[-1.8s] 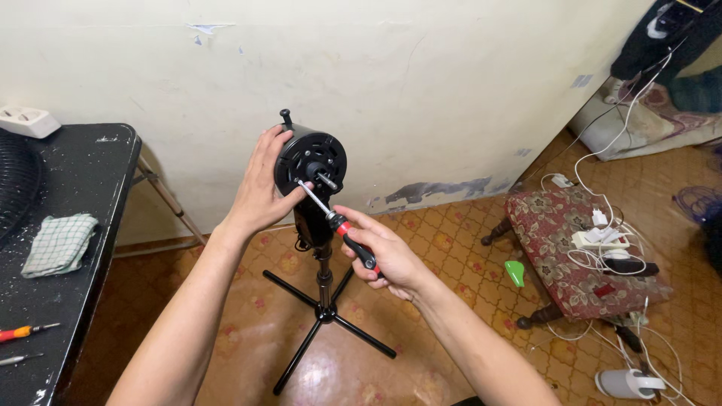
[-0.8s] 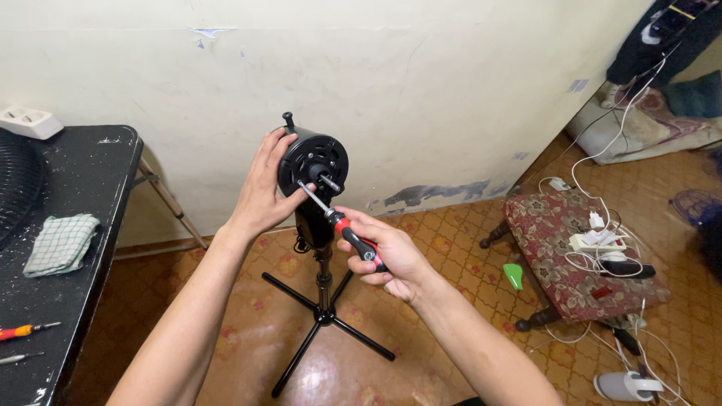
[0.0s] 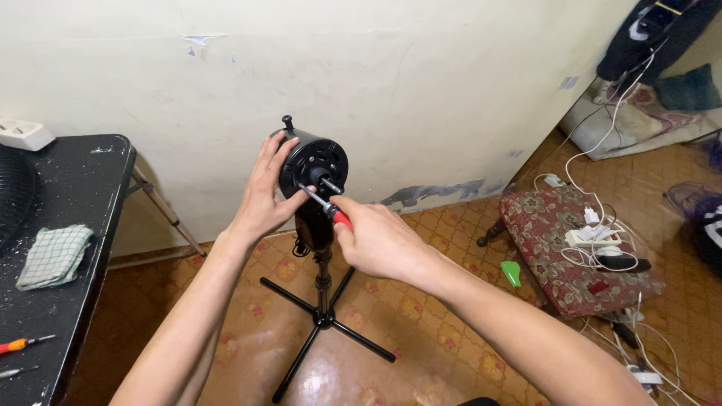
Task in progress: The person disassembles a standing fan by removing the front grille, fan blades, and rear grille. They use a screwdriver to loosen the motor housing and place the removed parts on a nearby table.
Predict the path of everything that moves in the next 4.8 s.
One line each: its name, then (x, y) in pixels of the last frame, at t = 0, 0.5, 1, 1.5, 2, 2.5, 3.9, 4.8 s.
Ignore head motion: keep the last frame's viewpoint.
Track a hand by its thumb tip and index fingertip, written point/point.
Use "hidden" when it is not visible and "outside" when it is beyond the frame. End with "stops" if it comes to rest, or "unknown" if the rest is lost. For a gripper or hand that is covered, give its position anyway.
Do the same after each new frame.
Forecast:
large red and black screwdriver: (340, 218) (341, 211) (353, 237) (372, 213) (365, 208) (368, 202) (364, 229) (364, 227)
left hand: (310, 190)/(294, 141) (307, 188)/(293, 135) (314, 191)/(289, 130) (320, 185)/(304, 126) (319, 184)/(303, 131) (317, 180)/(302, 130) (312, 199)/(294, 130) (323, 199)/(294, 133)
right hand: (340, 224)/(333, 201) (359, 226)/(332, 198) (357, 255)/(354, 215) (377, 216)/(360, 191) (370, 210)/(353, 188) (371, 199)/(352, 183) (366, 241)/(354, 210) (365, 224)/(349, 210)

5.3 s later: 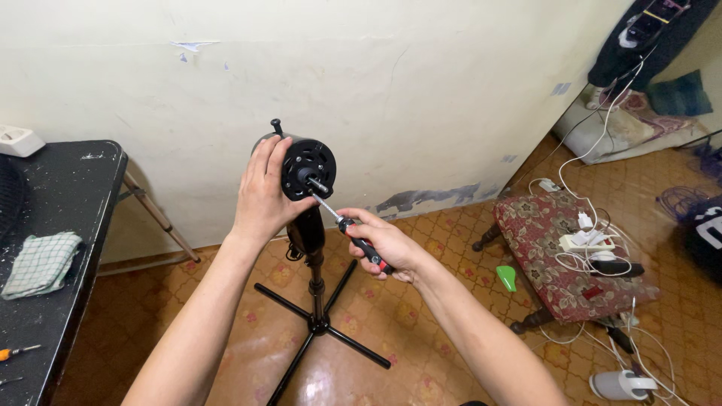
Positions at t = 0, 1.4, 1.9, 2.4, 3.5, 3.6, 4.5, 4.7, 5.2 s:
large red and black screwdriver: (351, 231) (345, 227) (334, 250) (273, 255) (109, 268) (122, 266) (17, 312) stops
left hand: (316, 199)/(285, 139) (308, 203)/(277, 134) (298, 227)/(291, 199) (260, 247)/(225, 208) (100, 327)/(99, 327) (116, 321)/(113, 317) outside outside outside
right hand: (350, 227)/(336, 213) (359, 248)/(335, 215) (334, 263)/(330, 228) (281, 272)/(287, 242) (149, 239)/(156, 217) (152, 240)/(160, 218) (72, 314)/(72, 293) (68, 310)/(70, 289) (71, 318)/(68, 294)

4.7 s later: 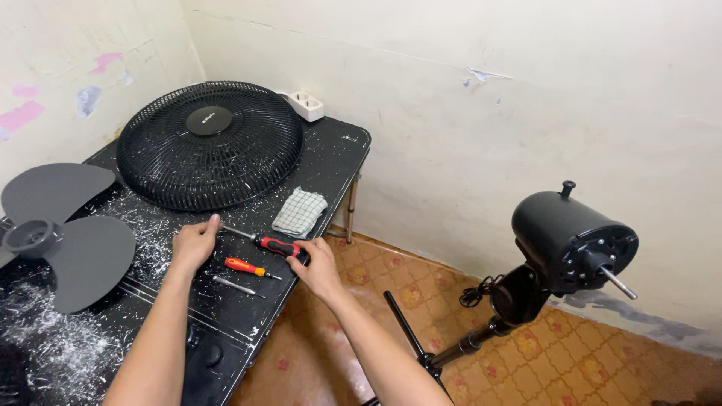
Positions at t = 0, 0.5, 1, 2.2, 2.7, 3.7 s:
small orange and red screwdriver: (250, 268) (250, 268) (250, 268) (353, 288) (596, 322) (587, 320)
left hand: (218, 215)/(219, 224) (215, 218)/(215, 229) (235, 242)/(232, 236) (348, 298)/(351, 282) (589, 324)/(596, 284) (555, 278)/(566, 228)
right hand: (289, 258)/(296, 241) (290, 267)/(296, 246) (298, 279)/(310, 240) outside/(562, 374) (588, 354)/(602, 322) (587, 331)/(588, 319)

